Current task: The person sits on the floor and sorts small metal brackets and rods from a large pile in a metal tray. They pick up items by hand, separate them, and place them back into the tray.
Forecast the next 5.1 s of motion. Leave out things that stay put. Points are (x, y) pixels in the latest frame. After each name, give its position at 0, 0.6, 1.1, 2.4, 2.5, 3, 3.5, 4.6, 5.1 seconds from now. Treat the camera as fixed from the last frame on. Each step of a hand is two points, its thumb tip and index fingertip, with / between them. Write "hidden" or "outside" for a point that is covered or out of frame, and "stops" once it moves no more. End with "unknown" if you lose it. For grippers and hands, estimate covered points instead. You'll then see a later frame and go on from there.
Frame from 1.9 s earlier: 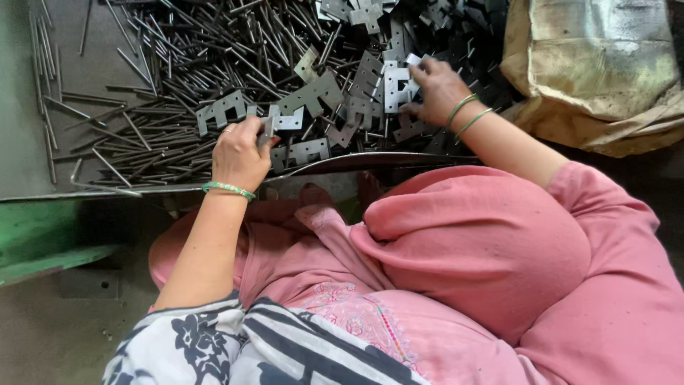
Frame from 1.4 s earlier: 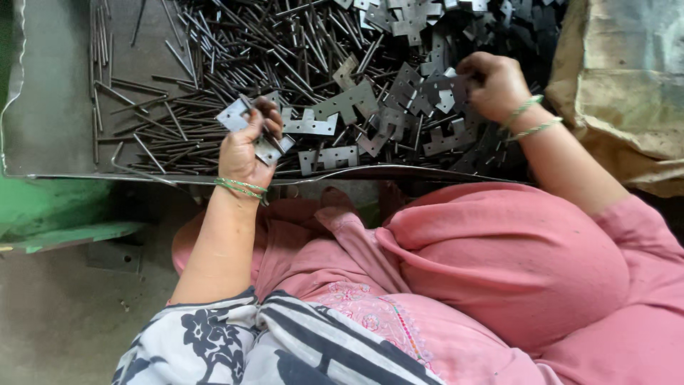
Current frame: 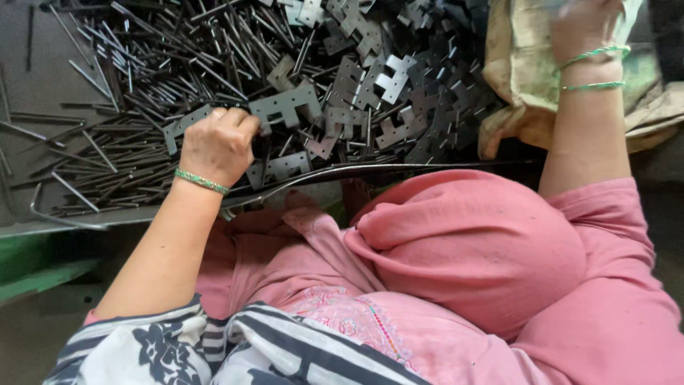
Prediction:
notched metal hinge plate: hidden (202, 81) (229, 80) (556, 10) (588, 3) hidden hidden hidden hidden
notched metal hinge plate: (391, 78) (381, 74) (391, 45) (581, 5) (597, 2) hidden hidden hidden hidden
notched metal hinge plate: (187, 127) (187, 127) (187, 127) (187, 127) (187, 127) (187, 127) (116, 133) (248, 105) (276, 106)
notched metal hinge plate: hidden hidden hidden hidden hidden hidden (417, 92) (408, 84) (373, 53)
left hand: (247, 129)/(253, 126) (241, 98)/(247, 55) (255, 77)/(257, 78) (199, 137)/(185, 107) (197, 139)/(186, 113) (185, 132)/(180, 105) (188, 131)/(152, 104) (236, 100)/(248, 87) (254, 78)/(276, 67)

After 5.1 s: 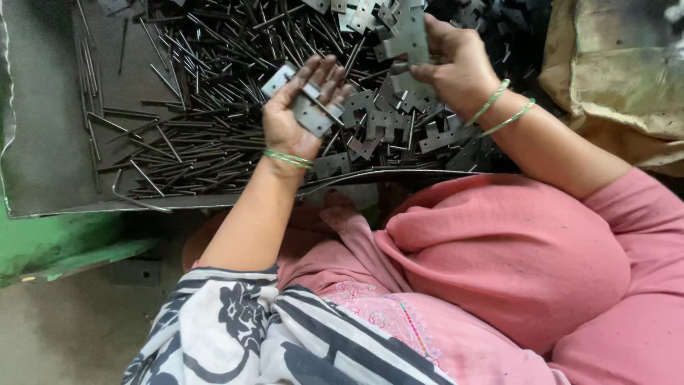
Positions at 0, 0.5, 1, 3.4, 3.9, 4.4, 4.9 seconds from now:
notched metal hinge plate: hidden hidden hidden (220, 51) (323, 118) (292, 125) (243, 93)
notched metal hinge plate: hidden hidden hidden hidden (452, 83) (464, 63) (407, 72)
left hand: (290, 74)/(311, 63) (338, 122)/(312, 86) (329, 98)/(332, 89) (196, 26)/(209, 34) (310, 131)/(304, 123) (296, 131)/(290, 126) (233, 61)/(252, 59)

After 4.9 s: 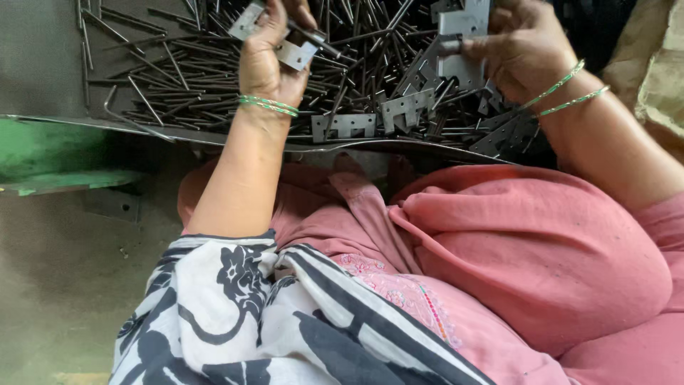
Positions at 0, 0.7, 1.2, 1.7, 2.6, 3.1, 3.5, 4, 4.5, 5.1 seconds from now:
notched metal hinge plate: (464, 41) (514, 30) (384, 35) hidden hidden hidden hidden hidden hidden hidden
notched metal hinge plate: (343, 126) (343, 126) (343, 126) (343, 126) (343, 126) (343, 126) (355, 116) (254, 20) (324, 67) (326, 39)
notched metal hinge plate: hidden hidden hidden hidden hidden hidden hidden hidden (480, 12) outside
left hand: outside (323, 131)/(303, 107) (331, 22)/(379, 21) (350, 61)/(339, 55) (327, 7)/(371, 7) (311, 145)/(287, 115) (328, 104)/(324, 91) outside (309, 77)/(321, 59) (322, 2)/outside
right hand: (467, 40)/(466, 6) (519, 13)/outside (397, 57)/(380, 12) (427, 9)/(424, 5) (390, 69)/(386, 13) (587, 16)/outside unknown

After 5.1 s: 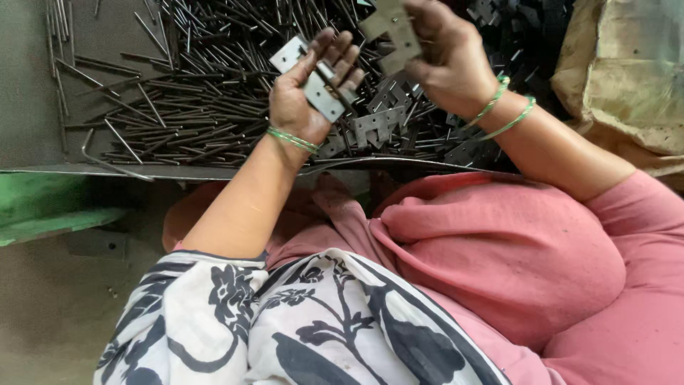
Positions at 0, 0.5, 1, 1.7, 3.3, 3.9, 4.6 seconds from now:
notched metal hinge plate: (393, 34) (521, 21) hidden hidden hidden hidden hidden
notched metal hinge plate: (379, 126) (379, 126) (385, 122) (321, 49) hidden hidden hidden
notched metal hinge plate: hidden hidden hidden (446, 65) (681, 39) hidden hidden
notched metal hinge plate: hidden hidden hidden (395, 98) (396, 78) (330, 65) (333, 102)
notched metal hinge plate: hidden hidden hidden hidden hidden (456, 79) (438, 101)
left hand: (306, 43)/(328, 36) (364, 146)/(350, 122) (376, 123)/(382, 118) (321, 62)/(324, 24) (380, 101)/(387, 86) (327, 87)/(313, 64) (317, 99)/(326, 92)
right hand: (400, 63)/(394, 8) (545, 7)/outside (534, 31)/(531, 32) (452, 67)/(457, 58) (522, 42)/(517, 36) (466, 102)/(463, 90) (444, 108)/(441, 87)

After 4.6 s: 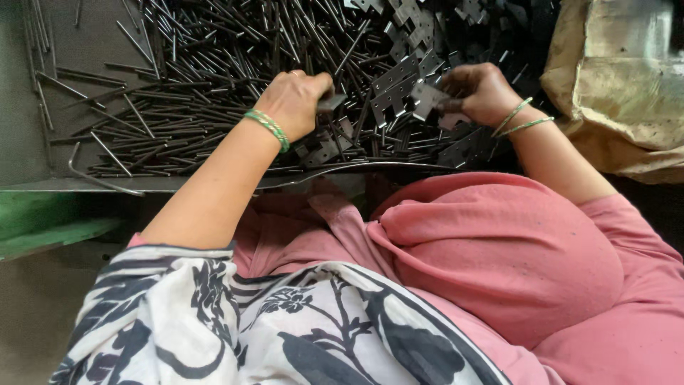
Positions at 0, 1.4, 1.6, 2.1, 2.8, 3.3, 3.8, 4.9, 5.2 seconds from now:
notched metal hinge plate: (436, 102) outside hidden hidden hidden hidden hidden hidden hidden
notched metal hinge plate: hidden hidden (366, 97) (311, 26) (337, 50) (434, 18) hidden hidden hidden
notched metal hinge plate: hidden hidden (453, 79) (442, 79) (457, 7) (477, 15) hidden (683, 17) (683, 17)
notched metal hinge plate: hidden hidden hidden hidden (398, 77) (403, 63) (407, 52) (380, 95) (360, 82)
notched metal hinge plate: hidden hidden hidden hidden hidden hidden hidden (444, 89) (456, 50)
left hand: (312, 101)/(322, 94) (359, 148)/(360, 134) (373, 107)/(370, 93) (324, 56)/(322, 42) (355, 41)/(368, 23) (427, 30)/(419, 10) (386, 79)/(393, 63) (356, 106)/(360, 93) (365, 51)/(385, 45)
right hand: (441, 107)/(438, 86) (496, 54)/(498, 42) (436, 105)/(465, 93) (458, 65)/(452, 57) (449, 28)/outside (481, 16)/outside (606, 25)/(600, 31) (460, 77)/(457, 65) (452, 27)/outside

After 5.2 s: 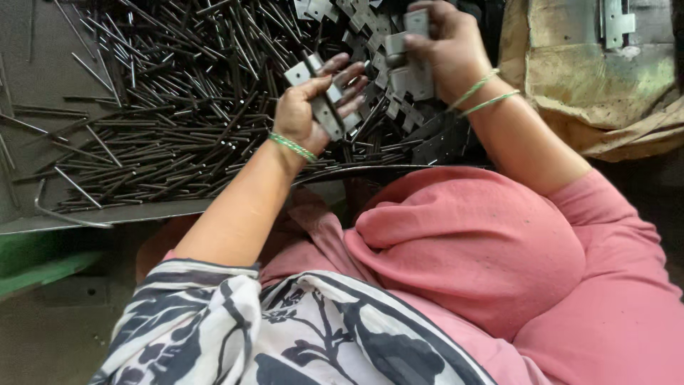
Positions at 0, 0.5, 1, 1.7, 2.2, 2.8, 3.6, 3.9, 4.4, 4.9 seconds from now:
notched metal hinge plate: (318, 96) (440, 24) (610, 16) hidden hidden hidden hidden hidden hidden hidden
notched metal hinge plate: (411, 56) (446, 24) (618, 13) hidden hidden hidden hidden hidden hidden hidden
notched metal hinge plate: hidden hidden (361, 79) (329, 87) (273, 65) (386, 58) outside stops
notched metal hinge plate: hidden hidden hidden (407, 58) (458, 19) (399, 52) outside stops
left hand: (318, 66)/(337, 59) (375, 89)/(360, 68) (350, 103)/(353, 89) (313, 96)/(328, 76) (288, 43)/(296, 39) (361, 89)/(361, 73) outside outside (339, 33)/(339, 30) (319, 127)/(328, 120)
right hand: (400, 37)/(403, 1) (434, 27)/(421, 2) unknown

